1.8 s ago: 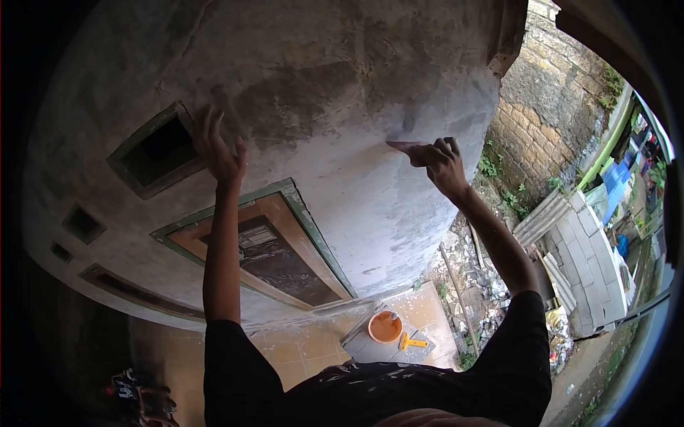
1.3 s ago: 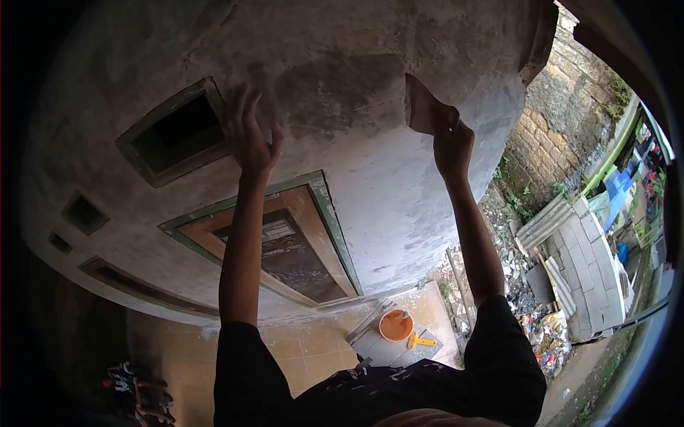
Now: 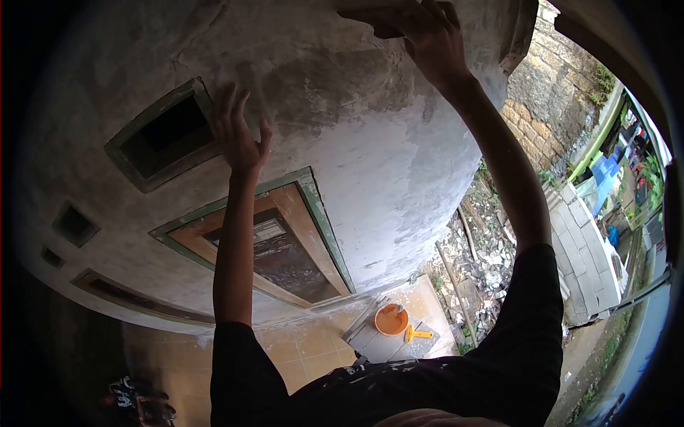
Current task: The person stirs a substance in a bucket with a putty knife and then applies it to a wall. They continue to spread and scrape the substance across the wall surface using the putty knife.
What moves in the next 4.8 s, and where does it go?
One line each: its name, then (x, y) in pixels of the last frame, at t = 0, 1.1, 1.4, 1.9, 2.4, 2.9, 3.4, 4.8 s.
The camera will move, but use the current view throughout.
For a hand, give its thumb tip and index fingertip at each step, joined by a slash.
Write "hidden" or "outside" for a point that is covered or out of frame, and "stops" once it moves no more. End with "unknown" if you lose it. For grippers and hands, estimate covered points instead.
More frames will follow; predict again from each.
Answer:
wide reddish-brown putty knife: (379, 19) outside (414, 91) (481, 96) (466, 91) (460, 100) (498, 36) (488, 21)
left hand: (265, 117)/(246, 89) (265, 116)/(244, 89) (266, 117)/(246, 89) (285, 112)/(259, 85) (291, 109)/(252, 83) (292, 106)/(256, 83) (292, 108)/(254, 83) (282, 106)/(252, 86)
right hand: (401, 24)/(383, 12) (445, 14)/outside (424, 107)/(413, 90) (489, 102)/(487, 100) (470, 91)/(482, 97) (467, 114)/(462, 98) (499, 44)/(496, 38) (501, 33)/(492, 22)

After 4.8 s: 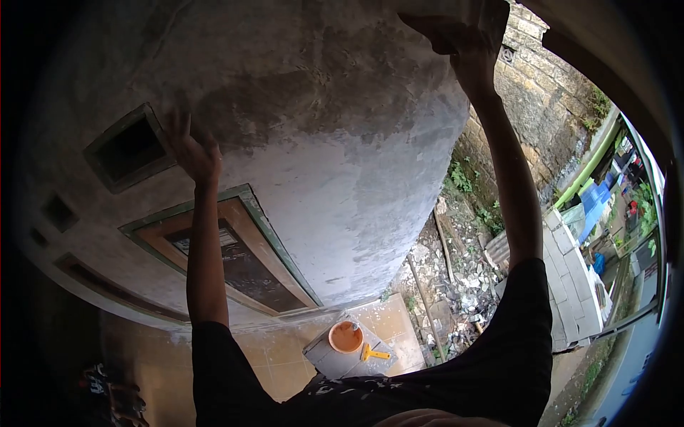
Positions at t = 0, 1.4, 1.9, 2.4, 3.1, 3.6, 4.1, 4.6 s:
wide reddish-brown putty knife: (436, 30) (448, 106) (426, 100) (431, 71) (390, 48) (380, 153) (416, 50) (454, 133)
right hand: (453, 42)/(439, 30) (452, 105)/(469, 110) (416, 119)/(420, 109) (443, 89)/(434, 71) (409, 62)/(397, 47) (389, 153)/(377, 148) (434, 69)/(417, 55) (458, 143)/(458, 139)

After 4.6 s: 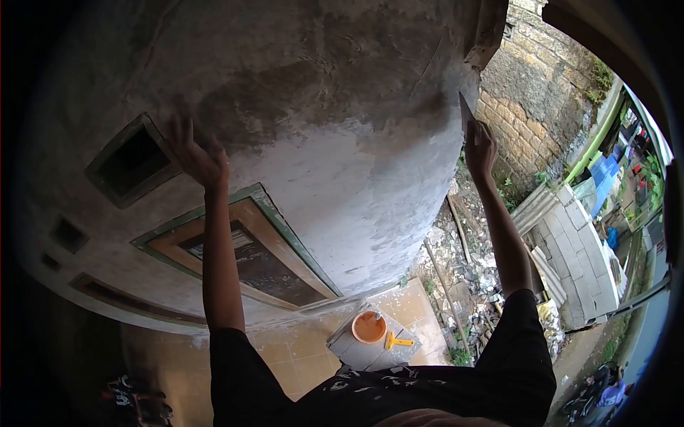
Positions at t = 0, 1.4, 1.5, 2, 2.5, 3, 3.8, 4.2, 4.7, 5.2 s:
wide reddish-brown putty knife: (466, 114) (389, 173) (391, 181) (397, 112) (396, 163) (370, 134) (370, 163) (372, 134) (394, 178) (446, 131)
right hand: (471, 124)/(470, 119) (394, 188)/(388, 167) (397, 194)/(391, 175) (413, 121)/(402, 110) (407, 174)/(404, 168) (384, 136)/(383, 129) (380, 176)/(371, 156) (385, 135)/(379, 134) (410, 188)/(402, 175) (450, 138)/(447, 139)

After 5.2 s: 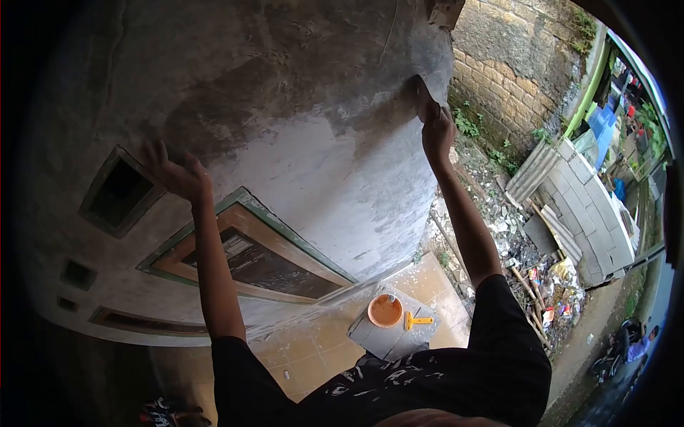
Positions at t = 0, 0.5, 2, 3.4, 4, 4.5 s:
wide reddish-brown putty knife: (424, 99) (371, 119) (402, 100) (451, 98) (449, 48) (384, 66)
right hand: (430, 106)/(428, 107) (373, 136)/(371, 121) (414, 116)/(404, 95) (463, 106)/(459, 100) (453, 46)/(460, 47) (396, 86)/(388, 70)

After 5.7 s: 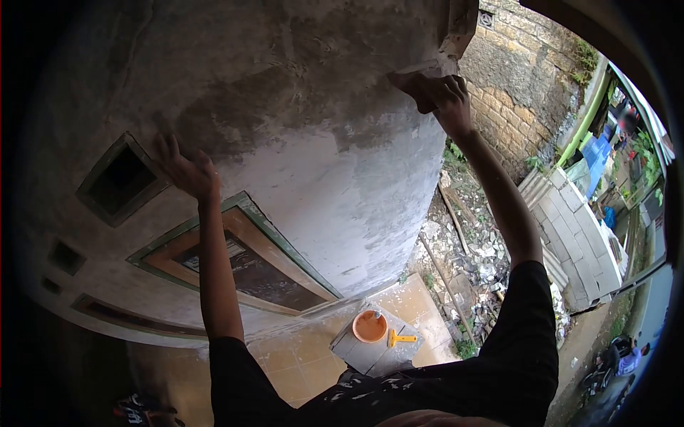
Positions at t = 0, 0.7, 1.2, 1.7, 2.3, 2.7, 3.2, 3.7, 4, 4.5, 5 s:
wide reddish-brown putty knife: (416, 85) (449, 72) (429, 137) (383, 134) (459, 129) (394, 166) (397, 185) (365, 179) (372, 207) (353, 131) (372, 214)
right hand: (429, 98)/(418, 77) (460, 84)/(451, 70) (438, 148)/(433, 133) (395, 142)/(384, 125) (461, 135)/(460, 140) (404, 180)/(403, 175) (395, 191)/(396, 189) (373, 190)/(366, 172) (381, 216)/(374, 201) (369, 142)/(357, 128) (380, 221)/(371, 207)

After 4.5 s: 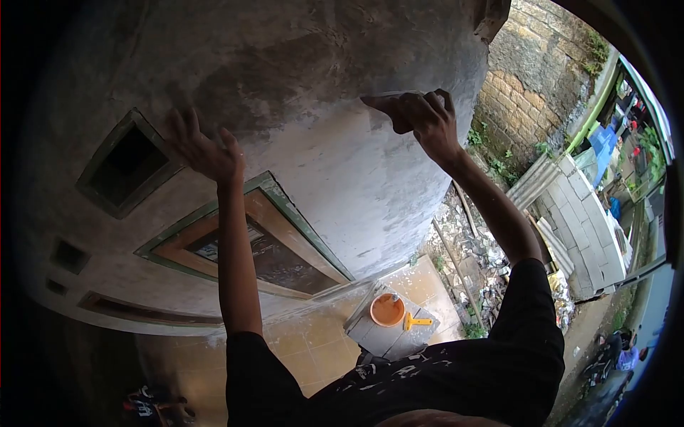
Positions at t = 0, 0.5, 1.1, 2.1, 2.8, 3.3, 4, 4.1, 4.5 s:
wide reddish-brown putty knife: (391, 108) (397, 195) (396, 117) (214, 10) (353, 240) (390, 310) (413, 312) (420, 312) hidden
left hand: (224, 125)/(191, 108) (226, 126)/(192, 107) (223, 129)/(188, 108) (186, 150)/(168, 155) (191, 156)/(173, 161) (184, 155)/(160, 154) (197, 166)/(173, 161) (198, 168)/(175, 163) (199, 180)/(180, 173)
right hand: (407, 120)/(396, 105) (405, 202)/(396, 188) (410, 124)/(397, 110) outside (358, 245)/(358, 241) (395, 313)/(397, 313) (410, 309)/(411, 308) (418, 307)/(419, 306) (428, 310)/(431, 304)

